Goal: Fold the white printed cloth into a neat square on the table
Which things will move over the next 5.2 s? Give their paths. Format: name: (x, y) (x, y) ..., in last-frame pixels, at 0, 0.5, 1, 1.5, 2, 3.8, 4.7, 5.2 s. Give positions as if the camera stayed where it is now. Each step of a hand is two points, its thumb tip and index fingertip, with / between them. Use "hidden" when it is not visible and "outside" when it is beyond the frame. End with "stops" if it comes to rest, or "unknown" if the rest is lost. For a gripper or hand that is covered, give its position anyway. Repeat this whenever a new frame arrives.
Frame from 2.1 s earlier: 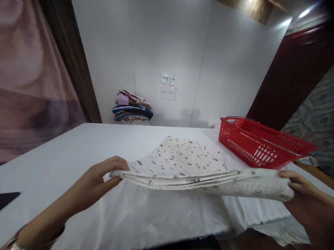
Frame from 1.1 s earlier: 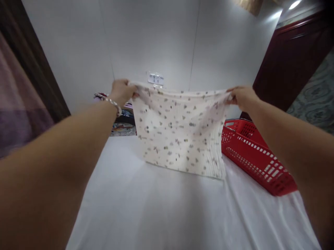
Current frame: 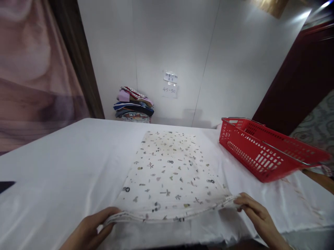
white printed cloth: (171, 170) (170, 176) (172, 157) (171, 152) (170, 152) (154, 160) (156, 165) (156, 164)
right hand: (245, 208)/(238, 205) (245, 207)/(239, 205) (215, 148)/(211, 146) (197, 135)/(195, 134) (194, 135)/(192, 134) (173, 201)/(172, 181) (181, 177)/(184, 179) (170, 139)/(174, 134)

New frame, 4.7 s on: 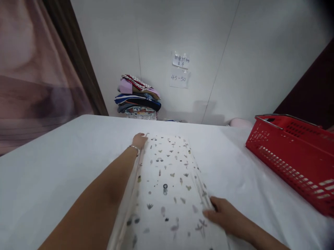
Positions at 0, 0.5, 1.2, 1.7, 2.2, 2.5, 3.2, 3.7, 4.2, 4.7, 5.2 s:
white printed cloth: (170, 181) (169, 178) (175, 152) (177, 153) (184, 174) (187, 179) (185, 172) stops
left hand: (145, 139)/(143, 136) (145, 169)/(137, 164) (150, 136)/(152, 129) (154, 180)/(160, 175) (139, 207)/(151, 197) (174, 201)/(175, 197) (183, 198)/(185, 196) (183, 194)/(183, 193) (185, 197)/(184, 195) (186, 202)/(186, 197) (185, 197)/(183, 198)
right hand: (207, 204)/(211, 207) (184, 142)/(188, 135) (213, 151)/(215, 149) (221, 159)/(221, 156) (241, 196)/(240, 185) (215, 198)/(211, 193) (210, 197)/(204, 196) (208, 200)/(203, 197) (211, 197)/(206, 197) (209, 204)/(205, 200) (210, 199)/(205, 197)

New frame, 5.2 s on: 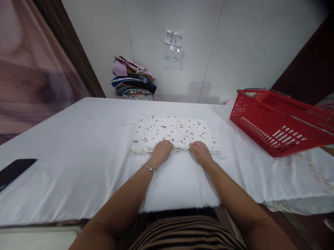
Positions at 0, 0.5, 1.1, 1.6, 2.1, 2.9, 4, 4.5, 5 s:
left hand: (174, 147)/(172, 149) (175, 148)/(176, 149) (175, 149)/(176, 149) (172, 151)/(174, 150) (154, 149)/(155, 150) (154, 147)/(154, 150) (152, 150)/(152, 150) (151, 154)/(153, 151) (146, 148)/(150, 148)
right hand: (191, 147)/(189, 148) (193, 148)/(189, 146) (217, 148)/(220, 154) (191, 148)/(188, 148) (168, 148)/(166, 150) (168, 147)/(167, 150) (168, 147)/(166, 149) (167, 149)/(166, 150) (164, 151)/(164, 149)

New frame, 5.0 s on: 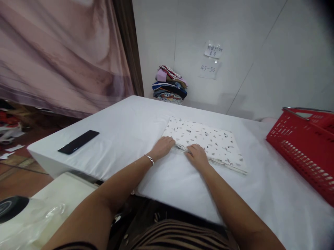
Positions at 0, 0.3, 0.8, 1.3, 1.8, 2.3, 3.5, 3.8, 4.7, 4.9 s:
left hand: (171, 145)/(174, 146) (174, 149)/(174, 147) (170, 137)/(174, 137) (165, 146)/(170, 144) (159, 146)/(163, 139) (159, 145)/(159, 141) (158, 145)/(157, 144) (158, 144)/(158, 143) (161, 142)/(160, 144) (163, 144)/(161, 144)
right hand: (186, 152)/(186, 150) (187, 149)/(186, 151) (188, 147)/(188, 148) (186, 152)/(186, 152) (176, 150)/(174, 147) (166, 144)/(166, 146) (165, 143)/(165, 146) (165, 143)/(165, 146) (168, 139)/(168, 142) (168, 139)/(167, 142)

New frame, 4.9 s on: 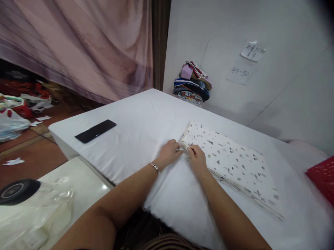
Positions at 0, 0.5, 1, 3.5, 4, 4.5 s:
white printed cloth: (228, 160) (227, 162) (227, 162) (216, 157) (215, 155) (215, 154)
right hand: (190, 149)/(188, 152) (190, 149)/(188, 152) (185, 152)/(183, 155) (187, 121)/(190, 120) (189, 119)/(191, 118) (190, 117)/(191, 116)

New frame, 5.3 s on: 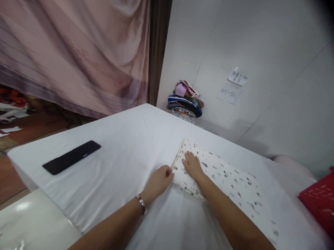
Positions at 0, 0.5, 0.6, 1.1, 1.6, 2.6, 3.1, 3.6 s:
left hand: (172, 173)/(171, 175) (181, 155)/(182, 156) (183, 156)/(182, 157) (183, 153)/(180, 156) (185, 155)/(183, 156) (177, 153)/(178, 152) (181, 153)/(182, 154) (181, 155)/(181, 156)
right hand: (184, 160)/(185, 154) (189, 159)/(188, 154) (190, 160)/(188, 153) (190, 160)/(188, 154) (191, 162)/(188, 153) (190, 160)/(187, 154) (188, 162)/(185, 157) (202, 161)/(201, 156)

